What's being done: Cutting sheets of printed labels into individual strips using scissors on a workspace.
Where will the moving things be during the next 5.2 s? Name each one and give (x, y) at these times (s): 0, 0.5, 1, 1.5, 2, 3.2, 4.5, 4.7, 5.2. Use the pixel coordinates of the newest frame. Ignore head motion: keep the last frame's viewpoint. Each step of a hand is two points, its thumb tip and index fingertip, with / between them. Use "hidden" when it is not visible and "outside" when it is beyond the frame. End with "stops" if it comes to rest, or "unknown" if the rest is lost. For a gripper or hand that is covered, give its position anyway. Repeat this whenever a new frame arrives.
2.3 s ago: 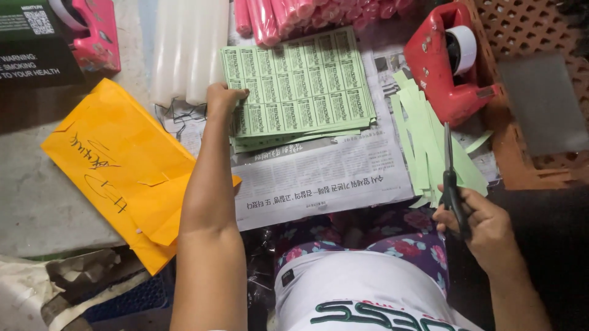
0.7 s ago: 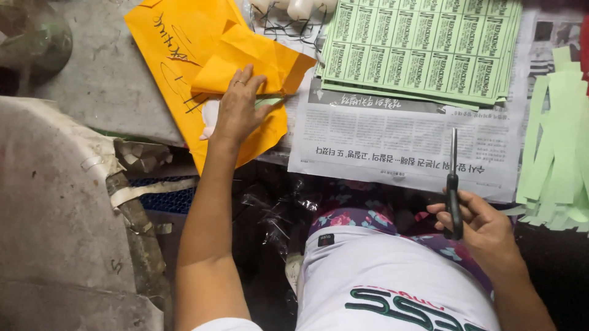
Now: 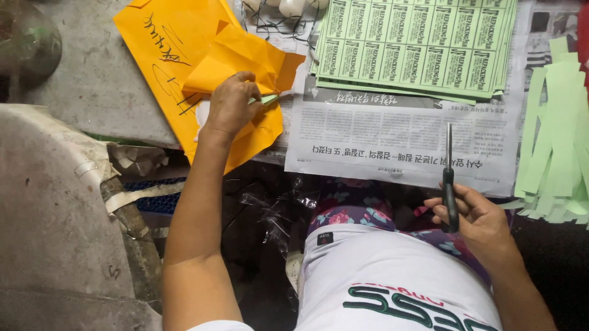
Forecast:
black-handled scissors: (448, 179) (446, 180) (445, 181) (444, 181) (443, 182) (480, 156) (508, 158) (513, 157) (571, 149)
green printed label sheet: (268, 98) (267, 100) (268, 99) (269, 98) (269, 101) (375, 142) (408, 158) (409, 157) (386, 151)
left hand: (260, 106)/(258, 98) (258, 99)/(256, 100) (260, 104)/(256, 102) (258, 102)/(253, 102) (252, 105)/(254, 104) (461, 120)/(463, 116) (334, 166)/(332, 166) (335, 173)/(336, 166) (319, 172)/(320, 168)
right hand: (436, 212)/(439, 187) (435, 211)/(438, 187) (433, 212)/(436, 189) (433, 211)/(436, 189) (433, 212)/(436, 189) (457, 181)/(487, 161) (491, 192)/(507, 163) (496, 190)/(512, 163) (564, 187)/(561, 161)

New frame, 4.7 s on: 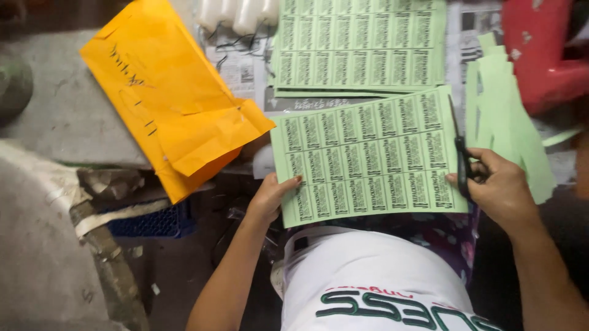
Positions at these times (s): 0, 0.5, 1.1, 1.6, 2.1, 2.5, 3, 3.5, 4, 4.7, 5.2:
black-handled scissors: (460, 147) (507, 134) (500, 193) (505, 164) (504, 166) (505, 168) (505, 168) (501, 168) (495, 167) (502, 167) (527, 157)
green printed label sheet: (368, 156) (349, 153) (360, 90) (370, 87) (370, 90) (369, 91) (367, 93) (368, 95) (368, 97) (377, 109) (384, 128)
left hand: (301, 178)/(303, 172) (287, 179)/(289, 175) (295, 138)/(295, 140) (303, 132)/(304, 132) (303, 134)/(304, 132) (301, 135)/(303, 134) (301, 135)/(302, 135) (302, 136)/(303, 135) (304, 137)/(305, 136) (307, 141)/(309, 138) (310, 153)/(312, 150)
right hand: (449, 179)/(460, 153) (505, 169)/(501, 145) (516, 225)/(489, 206) (507, 193)/(493, 173) (506, 194)/(493, 173) (510, 197)/(494, 174) (512, 199)/(494, 177) (509, 196)/(493, 176) (495, 199)/(489, 176) (497, 192)/(492, 177) (520, 179)/(508, 171)

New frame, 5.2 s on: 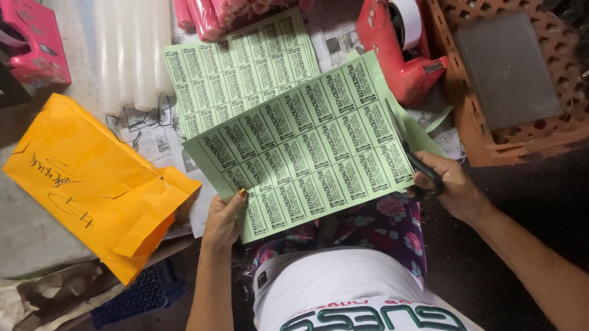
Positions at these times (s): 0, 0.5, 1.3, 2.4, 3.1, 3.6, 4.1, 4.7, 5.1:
black-handled scissors: (407, 151) (407, 149) (402, 129) (378, 98) (258, 90) hidden hidden (308, 139) (327, 138)
green printed label sheet: (304, 151) (307, 156) (313, 166) (283, 150) (239, 148) (222, 139) (167, 101) (240, 172) (260, 187)
left hand: (242, 195)/(244, 192) (245, 191)/(245, 188) (253, 200)/(255, 200) (231, 203)/(231, 198) (197, 205)/(193, 186) (183, 171)/(157, 120) (143, 166)/(132, 161) (216, 209)/(218, 208) (148, 240)/(202, 213)
right hand: (406, 172)/(399, 167) (401, 164)/(394, 158) (401, 152)/(400, 153) (365, 129)/(371, 110) (288, 141)/(253, 90) unknown

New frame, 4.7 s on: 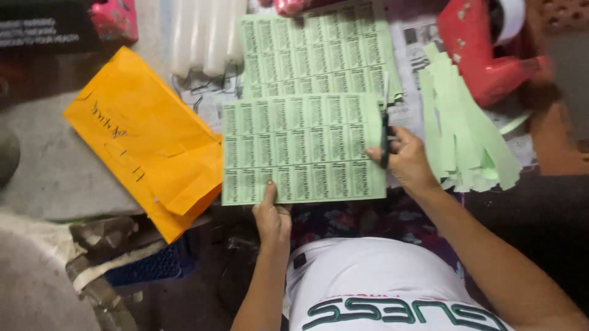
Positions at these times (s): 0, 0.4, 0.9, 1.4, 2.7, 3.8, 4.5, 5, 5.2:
black-handled scissors: (385, 124) (404, 126) (412, 122) (501, 173) (474, 170) (480, 170) (481, 163) stops
green printed label sheet: (304, 149) (327, 166) (336, 171) (338, 147) (355, 115) (370, 129) (372, 144) stops
left hand: (271, 183)/(270, 183) (218, 199)/(261, 184) (281, 202)/(283, 196) (282, 179)/(275, 179) (286, 154)/(284, 157) (299, 162)/(296, 162) (300, 170)/(298, 169) (305, 171)/(303, 171) (302, 174)/(300, 175)
right hand: (364, 150)/(376, 131) (393, 156)/(398, 137) (404, 153)/(411, 132) (505, 208)/(495, 185) (478, 200)/(465, 178) (481, 195)/(468, 179) (481, 190)/(470, 181) (477, 190)/(472, 187) (483, 185)/(475, 181)

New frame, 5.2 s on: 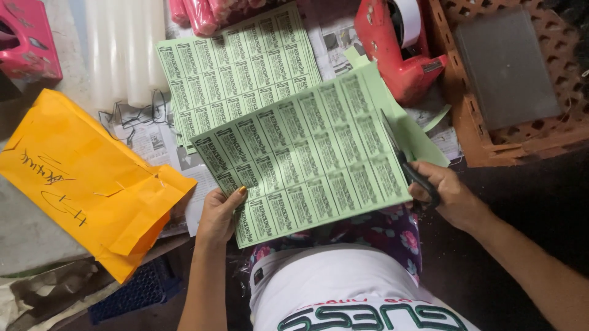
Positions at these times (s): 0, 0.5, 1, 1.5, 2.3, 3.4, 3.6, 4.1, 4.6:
black-handled scissors: (403, 161) (400, 147) (399, 131) (391, 121) (398, 115) (303, 192) (303, 193) (306, 192) (300, 195)
green printed label sheet: (304, 158) (304, 159) (315, 167) (312, 166) (242, 82) (217, 100) stops
left hand: (243, 192)/(243, 193) (246, 193)/(246, 193) (252, 195)/(251, 198) (252, 190)/(252, 191) (200, 114)/(192, 120) (171, 220)/(174, 213) (139, 215)/(145, 207) (126, 164)/(129, 156) (149, 193)/(136, 190)
right hand: (404, 185)/(400, 181) (399, 171)/(398, 167) (391, 150)/(388, 147) (384, 140)/(384, 142) (387, 142)/(386, 126) (301, 223)/(302, 196) (305, 225)/(303, 200) (308, 224)/(306, 202) (303, 226)/(301, 202)

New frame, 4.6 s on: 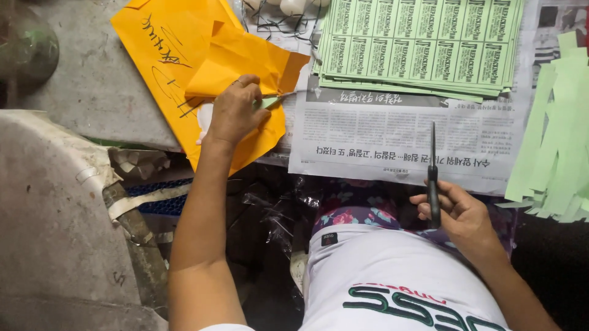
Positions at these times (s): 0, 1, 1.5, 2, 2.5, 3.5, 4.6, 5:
yellow-orange envelope: (199, 81) (199, 81) (199, 81) (200, 81) (201, 81) (202, 79) (207, 80) (214, 79)
green printed label sheet: (269, 102) (268, 101) (269, 99) (271, 99) (270, 100) (268, 95) (269, 99) (278, 134)
left hand: (265, 113)/(256, 104) (256, 103)/(258, 102) (260, 109)/(258, 103) (259, 108)/(258, 103) (257, 96)/(251, 104) (262, 112)/(259, 100) (250, 109)/(252, 110) (314, 144)/(314, 145)

